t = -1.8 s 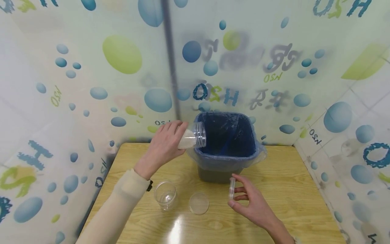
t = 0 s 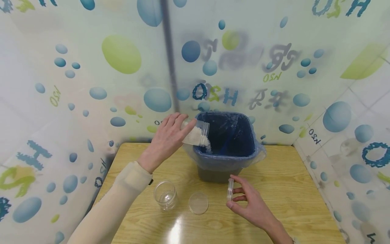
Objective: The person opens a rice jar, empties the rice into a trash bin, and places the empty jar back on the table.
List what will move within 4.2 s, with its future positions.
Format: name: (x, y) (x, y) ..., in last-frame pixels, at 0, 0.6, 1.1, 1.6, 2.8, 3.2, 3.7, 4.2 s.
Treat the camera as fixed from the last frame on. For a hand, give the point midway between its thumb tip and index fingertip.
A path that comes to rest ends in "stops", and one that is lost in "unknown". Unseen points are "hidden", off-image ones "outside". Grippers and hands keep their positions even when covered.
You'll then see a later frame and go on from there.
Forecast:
clear plastic rice jar: (194, 132) (196, 133) (197, 133) (198, 131) (202, 129) (203, 129) stops
left hand: (184, 126) (186, 126) (187, 125) (188, 124) (192, 122) stops

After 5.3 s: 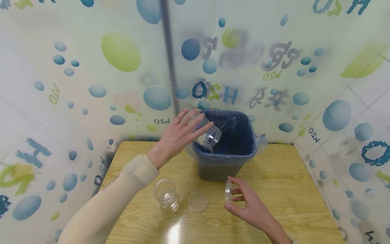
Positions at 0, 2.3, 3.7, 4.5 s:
clear plastic rice jar: (207, 133) hidden (193, 136) (207, 180)
clear plastic jar lid: (228, 190) (228, 191) (234, 187) (240, 181)
right hand: (223, 190) (222, 191) (229, 187) (236, 180)

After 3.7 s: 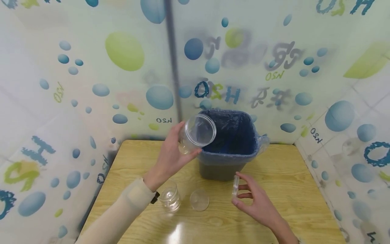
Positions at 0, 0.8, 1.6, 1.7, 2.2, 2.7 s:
clear plastic rice jar: (196, 135) (209, 179) (210, 195) (210, 197) (226, 201) (225, 202)
clear plastic jar lid: (236, 186) (242, 180) (239, 183) (241, 183) (255, 187) (257, 192)
left hand: (190, 137) (203, 182) (206, 198) (208, 199) (220, 205) (217, 205)
right hand: (231, 186) (238, 180) (234, 182) (236, 182) (250, 185) (251, 191)

